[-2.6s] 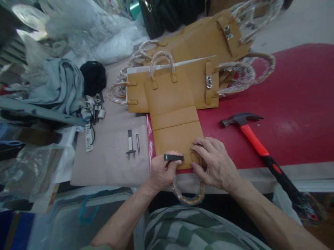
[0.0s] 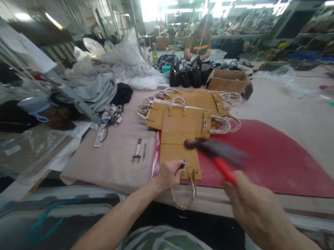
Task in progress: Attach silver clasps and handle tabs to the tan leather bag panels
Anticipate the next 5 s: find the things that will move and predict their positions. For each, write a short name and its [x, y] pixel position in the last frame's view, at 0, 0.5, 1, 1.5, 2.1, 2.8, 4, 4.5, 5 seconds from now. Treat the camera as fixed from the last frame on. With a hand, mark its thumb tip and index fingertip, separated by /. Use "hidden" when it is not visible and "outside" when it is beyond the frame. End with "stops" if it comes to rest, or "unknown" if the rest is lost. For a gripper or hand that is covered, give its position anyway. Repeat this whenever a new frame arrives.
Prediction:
claw hammer with red and black handle: [229, 175] [230, 170] [227, 168] [227, 168] [227, 168] [227, 168] [227, 168] [228, 178] [223, 169]
flat black punch: [183, 165] [181, 165] [162, 148] [134, 149] [129, 151] [123, 153] stops
thin round metal punch: [145, 151] [145, 151] [145, 151] [145, 151] [145, 151] [167, 154] [177, 162] [180, 163] [181, 166]
left hand: [181, 170]/[184, 169] [182, 169]/[184, 168] [168, 150]/[166, 150] [135, 155]/[134, 157] [131, 148]/[132, 150] [171, 153]/[166, 149] [180, 165]/[183, 167] [182, 166]/[183, 169] [181, 168]/[184, 170]
right hand: [229, 186]/[233, 195] [226, 169]/[230, 178] [189, 176]/[186, 163] [189, 173]/[187, 161] [188, 173]/[187, 161] [189, 174]/[187, 162] [207, 170]/[208, 161] [218, 174]/[222, 176] [219, 176]/[225, 187]

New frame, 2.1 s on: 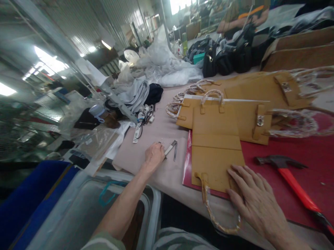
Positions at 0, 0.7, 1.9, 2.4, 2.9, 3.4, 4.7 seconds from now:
claw hammer with red and black handle: [300, 191] [300, 191] [300, 191] [319, 221] [319, 213] [308, 214] [294, 186]
thin round metal punch: [175, 151] [201, 160] [215, 171] [219, 173] [221, 177] [221, 177] hidden
left hand: [163, 148]/[163, 150] [207, 160]/[200, 153] [219, 176]/[224, 180] [222, 178]/[224, 181] [221, 180]/[225, 183] [221, 180]/[226, 183] [187, 148]/[190, 151]
right hand: [231, 188]/[229, 171] [232, 189]/[229, 173] [266, 191]/[266, 179] [290, 204]/[300, 209] [304, 219]/[319, 241] [308, 221]/[325, 243] [226, 191]/[226, 171]

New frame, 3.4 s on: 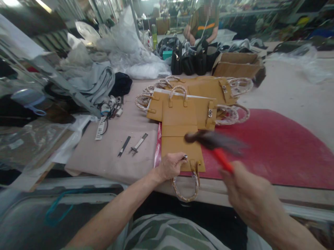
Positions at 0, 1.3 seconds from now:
claw hammer with red and black handle: [229, 167] [226, 155]
left hand: [184, 161]/[187, 163] [157, 138]/[159, 140]
right hand: [229, 171]/[235, 182] [188, 168]/[188, 153]

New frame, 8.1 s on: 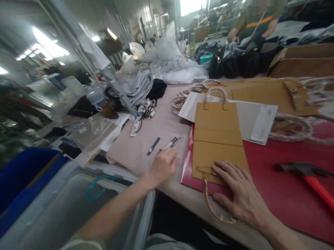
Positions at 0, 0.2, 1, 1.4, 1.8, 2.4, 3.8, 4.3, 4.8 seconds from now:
claw hammer with red and black handle: [321, 193] [321, 193] [321, 193] [321, 193] [321, 193] [321, 193] [321, 193] [333, 207] [312, 161]
silver two-pronged punch: [170, 144] [170, 144] [178, 149] [187, 152] [191, 153] [194, 156] [202, 161] [203, 161] [205, 161]
left hand: [177, 158]/[179, 157] [169, 151]/[164, 148] [185, 155]/[183, 153] [193, 159]/[193, 158] [197, 163]/[199, 161] [198, 164]/[201, 162] [202, 168]/[206, 167] stops
right hand: [214, 191]/[213, 168] [213, 191]/[214, 168] [214, 188]/[214, 168] [215, 187]/[213, 168] [215, 186]/[213, 168] [215, 187]/[214, 169] [298, 199]/[301, 186] [332, 191]/outside [282, 177]/[293, 190]

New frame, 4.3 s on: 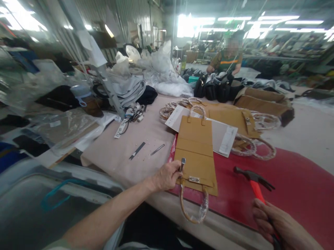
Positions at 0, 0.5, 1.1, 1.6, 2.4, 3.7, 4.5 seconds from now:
claw hammer with red and black handle: [260, 199] [249, 166] [237, 177] [252, 200] stops
tan leather bag panel with handles and silver clasp: [195, 149] [195, 149] [195, 149] [195, 149] [189, 150] [186, 149] [186, 149]
silver two-pronged punch: [182, 165] [184, 165] [185, 167] [182, 167] [187, 166] [186, 167] [188, 169]
left hand: [180, 172]/[184, 171] [180, 172]/[184, 172] [180, 173]/[184, 173] [181, 172]/[184, 172] [191, 173]/[193, 172] [192, 176]/[193, 173] [194, 177]/[197, 175]
right hand: [259, 188]/[263, 207] [231, 176]/[237, 186] [229, 182]/[238, 193] [230, 186]/[228, 181] [201, 193]/[200, 186] [199, 193]/[200, 189] [200, 193]/[200, 189]

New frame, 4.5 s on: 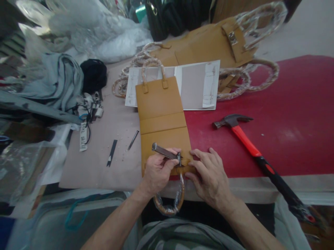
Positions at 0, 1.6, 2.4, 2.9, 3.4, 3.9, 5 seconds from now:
claw hammer with red and black handle: [253, 150] [253, 150] [262, 171] hidden [283, 162] [252, 141] [254, 144]
silver two-pronged punch: [166, 153] [178, 161] [184, 160] [188, 159] [186, 160] [187, 158] [114, 144]
left hand: [176, 159]/[179, 155] [183, 165]/[187, 163] [185, 167]/[190, 164] [184, 168]/[187, 171] [184, 167]/[188, 170] [185, 168]/[186, 171] [118, 149]/[119, 154]
right hand: [190, 170]/[189, 166] [196, 180]/[193, 179] [254, 165]/[260, 174] outside unknown

